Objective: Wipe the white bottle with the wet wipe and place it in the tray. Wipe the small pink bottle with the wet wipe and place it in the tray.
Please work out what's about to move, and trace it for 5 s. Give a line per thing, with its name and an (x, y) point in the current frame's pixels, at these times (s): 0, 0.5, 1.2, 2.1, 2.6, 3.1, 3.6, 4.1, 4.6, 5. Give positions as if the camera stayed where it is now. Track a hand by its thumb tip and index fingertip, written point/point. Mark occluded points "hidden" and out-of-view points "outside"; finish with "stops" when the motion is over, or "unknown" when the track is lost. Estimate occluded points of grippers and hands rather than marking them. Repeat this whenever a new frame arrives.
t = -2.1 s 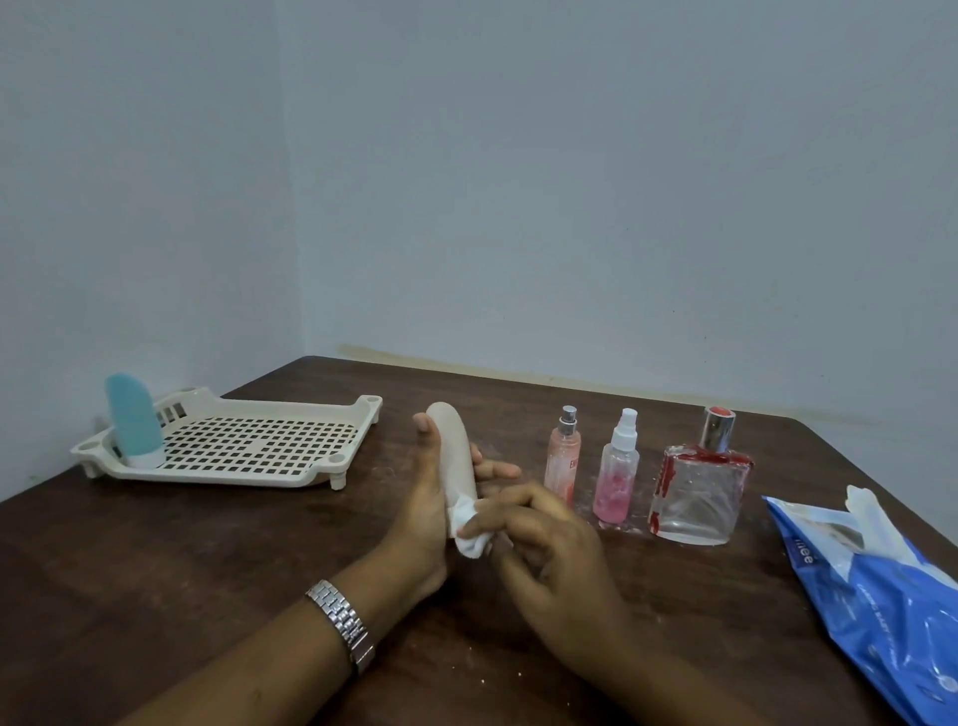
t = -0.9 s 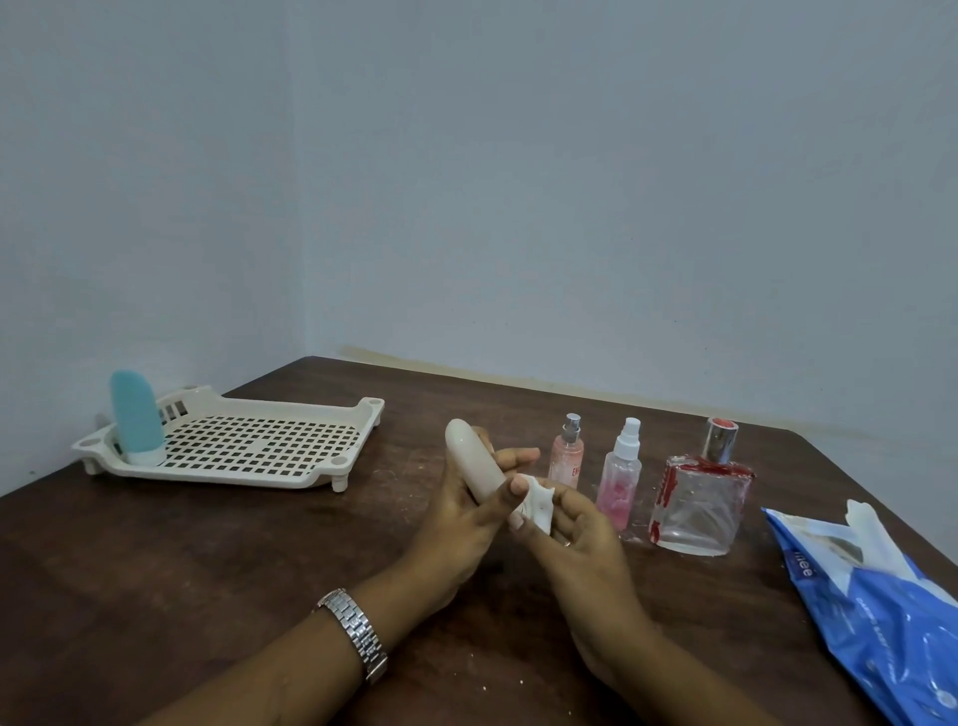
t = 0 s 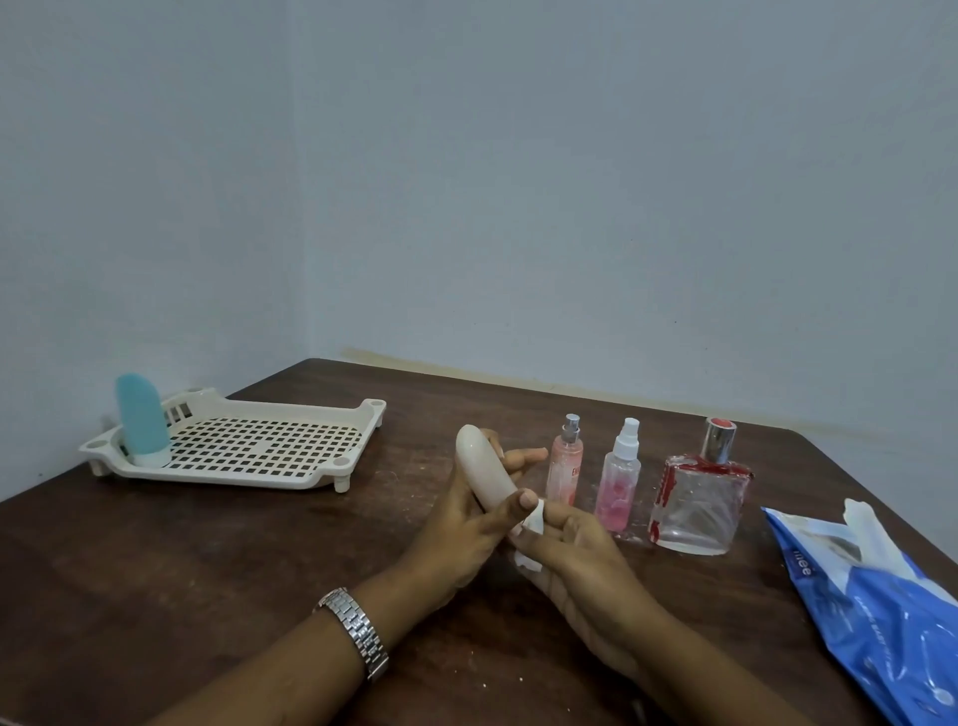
off-white squeeze bottle: (486, 470) (465, 462) (282, 405) (190, 413) (191, 420) (196, 421) (178, 423) (172, 420) (169, 422) (154, 410)
white wet wipe: (533, 522) (544, 508) (435, 485) (302, 505) (301, 501) (310, 499) (310, 498) (311, 500) (319, 498) (393, 479)
left hand: (546, 488)/(517, 453) (522, 472)/(492, 437) (362, 415)/(307, 405) (265, 432)/(201, 421) (259, 439)/(189, 447) (233, 450)/(191, 445) (232, 448)/(177, 460) (224, 448)/(170, 459) (229, 444)/(174, 459) (238, 426)/(208, 424)
right hand: (502, 521)/(485, 502) (525, 502)/(509, 511) (427, 464)/(416, 499) (282, 497)/(277, 490) (282, 493)/(277, 482) (289, 491)/(284, 480) (289, 493)/(284, 482) (292, 491)/(286, 478) (299, 488)/(295, 473) (378, 469)/(377, 457)

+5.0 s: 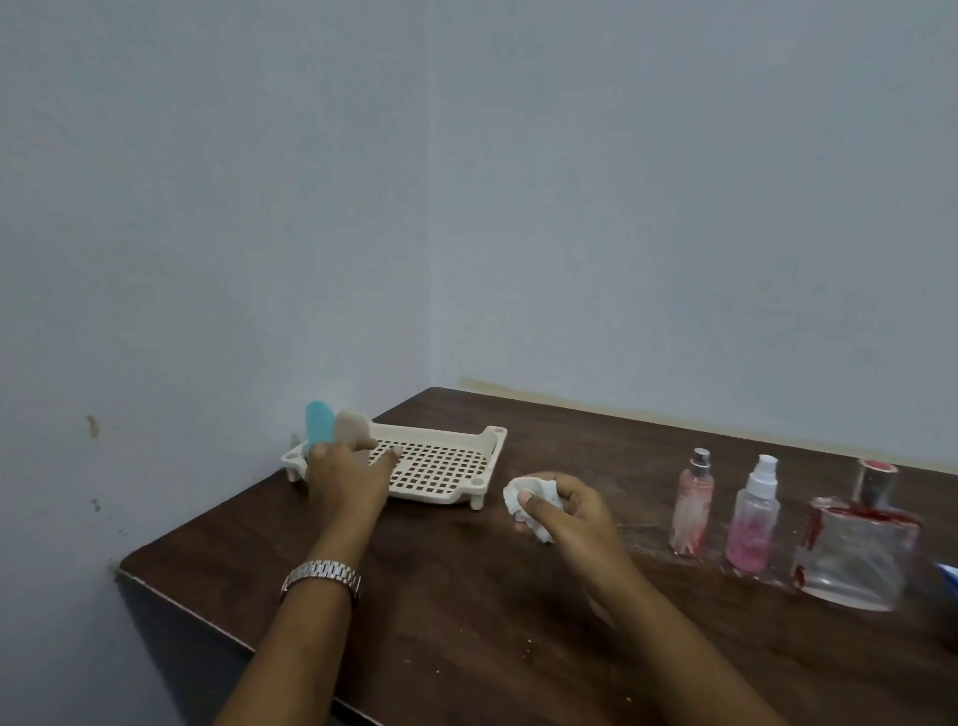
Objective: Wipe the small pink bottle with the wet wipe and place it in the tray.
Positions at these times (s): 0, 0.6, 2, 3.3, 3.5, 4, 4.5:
white wet wipe: (531, 500) (707, 548) (711, 489) (715, 517) (724, 516) (723, 517) (738, 505)
slim pink bottle with silver sprayer: (692, 506) (692, 506) (693, 547) (696, 554) (685, 541) (687, 544) (677, 532)
left hand: (396, 446)/(372, 444) (695, 463)/(703, 437) (708, 502)/(723, 490) (720, 521)/(726, 471) (714, 517)/(729, 484) (722, 512)/(738, 497) (692, 470)/(718, 472)
right hand: (518, 490)/(517, 479) (679, 543)/(680, 536) (707, 488)/(705, 462) (704, 501)/(703, 504) (708, 500)/(717, 501) (718, 501)/(710, 491) (734, 486)/(724, 478)

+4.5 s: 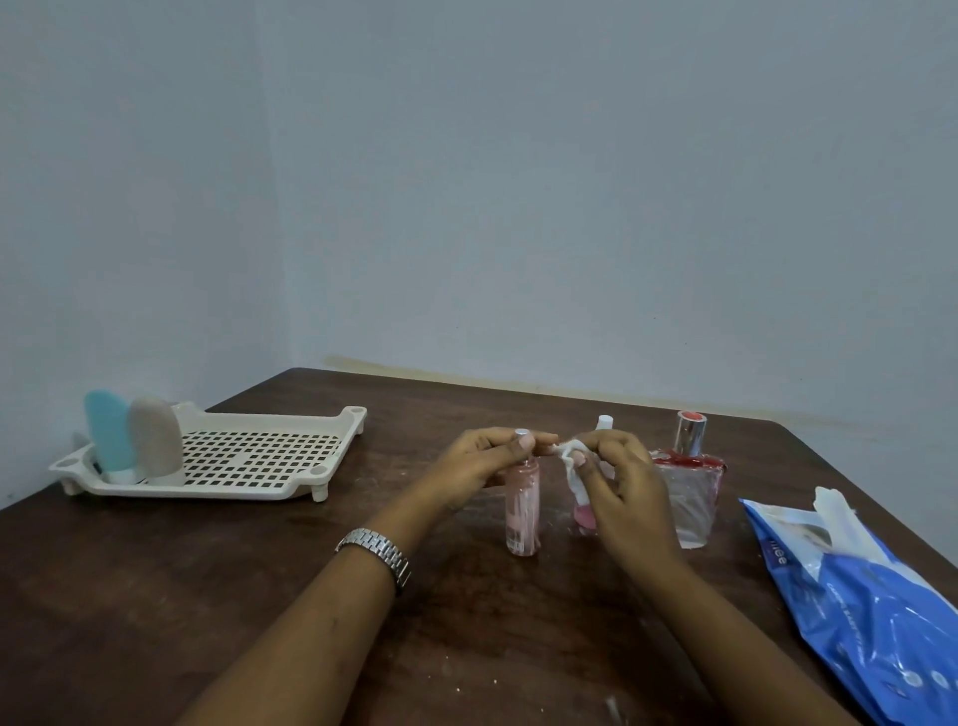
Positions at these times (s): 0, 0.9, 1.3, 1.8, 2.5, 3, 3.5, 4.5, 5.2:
white wet wipe: (575, 467) (546, 471) (560, 474) (535, 460) (539, 466) (540, 463) (526, 467) (525, 466) (516, 471)
slim pink bottle with silver sprayer: (522, 500) (518, 496) (514, 494) (520, 496) (523, 497) (523, 495) (520, 494) (513, 499) (503, 500)
left hand: (535, 436)/(559, 435) (524, 431)/(544, 448) (515, 426)/(536, 445) (520, 427)/(537, 449) (528, 435)/(543, 441) (526, 434)/(541, 435) (518, 432)/(532, 443) (522, 432)/(529, 449) (517, 430)/(498, 451)
right hand: (573, 449)/(562, 441) (559, 468)/(537, 440) (583, 467)/(554, 464) (546, 470)/(537, 441) (539, 471)/(534, 451) (537, 468)/(532, 447) (534, 481)/(521, 450) (538, 473)/(519, 446) (529, 482)/(509, 459)

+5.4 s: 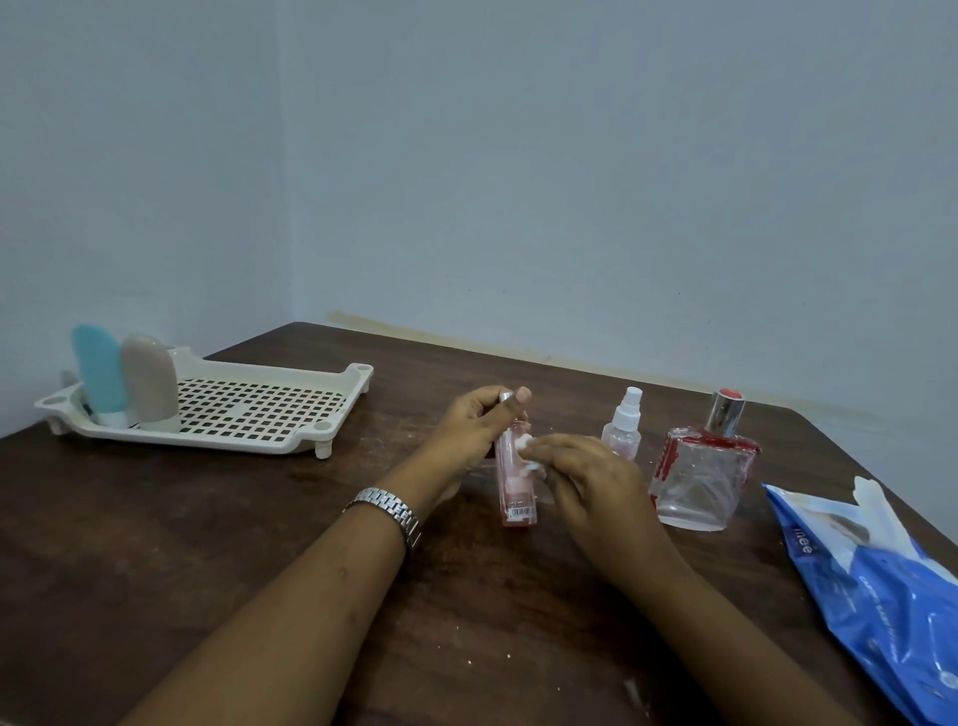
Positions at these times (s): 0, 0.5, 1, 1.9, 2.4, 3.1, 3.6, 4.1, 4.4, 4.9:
white wet wipe: (527, 454) (532, 447) (522, 468) (520, 474) (518, 508) (523, 517) (547, 499) (533, 508) (529, 483) (527, 469)
slim pink bottle with silver sprayer: (515, 470) (514, 471) (507, 469) (498, 467) (492, 467) (492, 465) (497, 465) (496, 463) (506, 469) (519, 477)
left hand: (530, 389)/(527, 415) (525, 386)/(532, 417) (512, 385)/(521, 415) (500, 386)/(507, 413) (496, 388)/(503, 415) (489, 387)/(497, 415) (492, 388)/(500, 415) (489, 387)/(497, 414) (512, 391)/(515, 417) (540, 405)/(534, 430)
right hand: (547, 469)/(521, 444) (547, 461)/(521, 434) (535, 476)/(507, 453) (532, 474)/(500, 456) (527, 501)/(497, 485) (527, 506)/(499, 493) (551, 485)/(528, 480) (536, 494)/(508, 479) (541, 479)/(509, 458) (536, 472)/(504, 454)

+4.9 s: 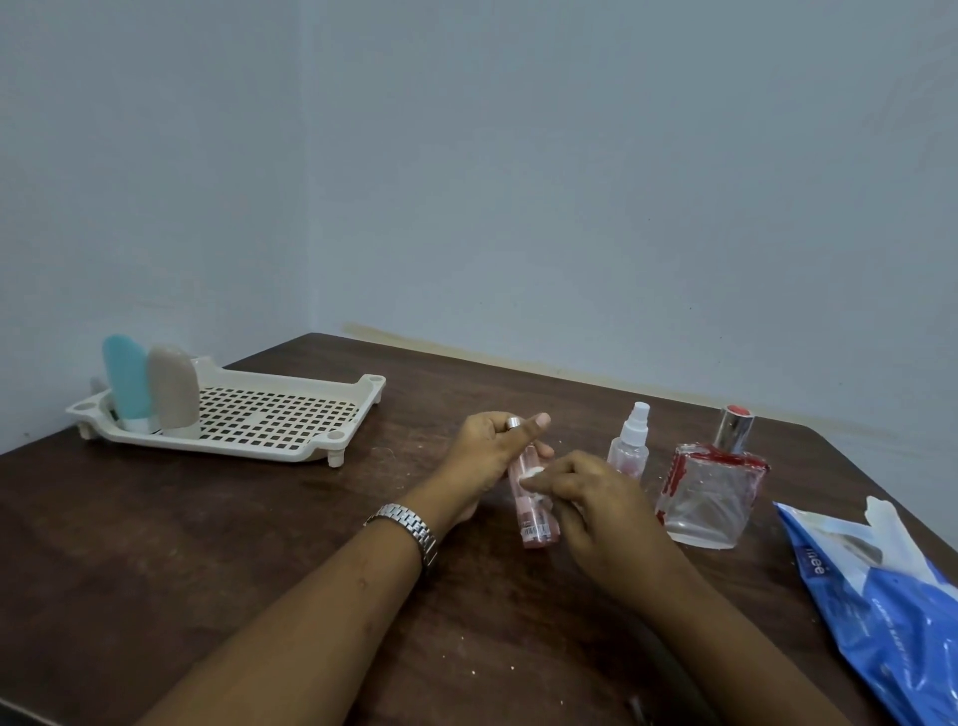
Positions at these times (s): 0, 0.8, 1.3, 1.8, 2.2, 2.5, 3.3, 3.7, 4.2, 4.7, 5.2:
white wet wipe: (536, 482) (567, 537) (537, 476) (532, 477) (538, 519) (543, 530) (548, 537) (562, 522) (564, 499) (569, 467) (569, 489)
left hand: (550, 419)/(543, 443) (542, 421)/(528, 445) (548, 418)/(540, 450) (545, 417)/(540, 444) (538, 419)/(530, 441) (537, 423)/(526, 444) (543, 426)/(533, 451) (541, 420)/(514, 453) (515, 423)/(538, 446) (549, 425)/(526, 443) (539, 401)/(535, 416)
right hand: (545, 486)/(513, 466) (558, 509)/(548, 527) (552, 480)/(522, 453) (545, 475)/(522, 454) (542, 509)/(517, 496) (545, 517)/(522, 510) (545, 535)/(529, 527) (543, 539)/(546, 520) (558, 500)/(553, 491) (567, 471)/(556, 449) (536, 509)/(537, 447)

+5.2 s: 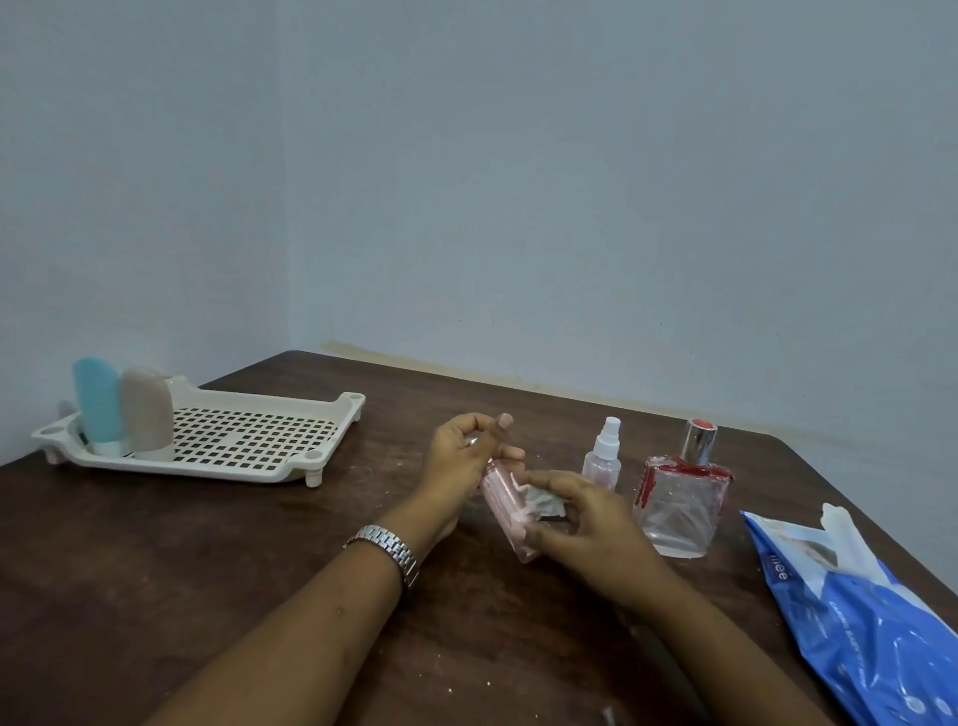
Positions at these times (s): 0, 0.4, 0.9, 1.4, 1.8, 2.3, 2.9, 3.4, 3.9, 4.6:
white wet wipe: (542, 503) (554, 505) (541, 523) (527, 521) (519, 522) (495, 512) (513, 524) (533, 521) (549, 465) (522, 475)
slim pink bottle with silver sprayer: (507, 506) (512, 491) (496, 494) (496, 499) (493, 499) (488, 493) (487, 491) (490, 492) (519, 508) (515, 508)
left hand: (512, 417)/(509, 431) (489, 415)/(516, 425) (486, 432)/(497, 445) (491, 432)/(500, 452) (488, 430)/(496, 453) (487, 426)/(486, 452) (482, 421)/(483, 450) (491, 416)/(496, 441) (532, 423)/(539, 453) (521, 418)/(527, 447)
right hand: (510, 523)/(510, 462) (529, 533)/(528, 469) (519, 525)/(511, 479) (536, 519)/(504, 501) (534, 520)/(498, 506) (509, 520)/(474, 505) (517, 531)/(489, 524) (521, 520)/(500, 513) (548, 462)/(536, 450) (533, 488)/(515, 458)

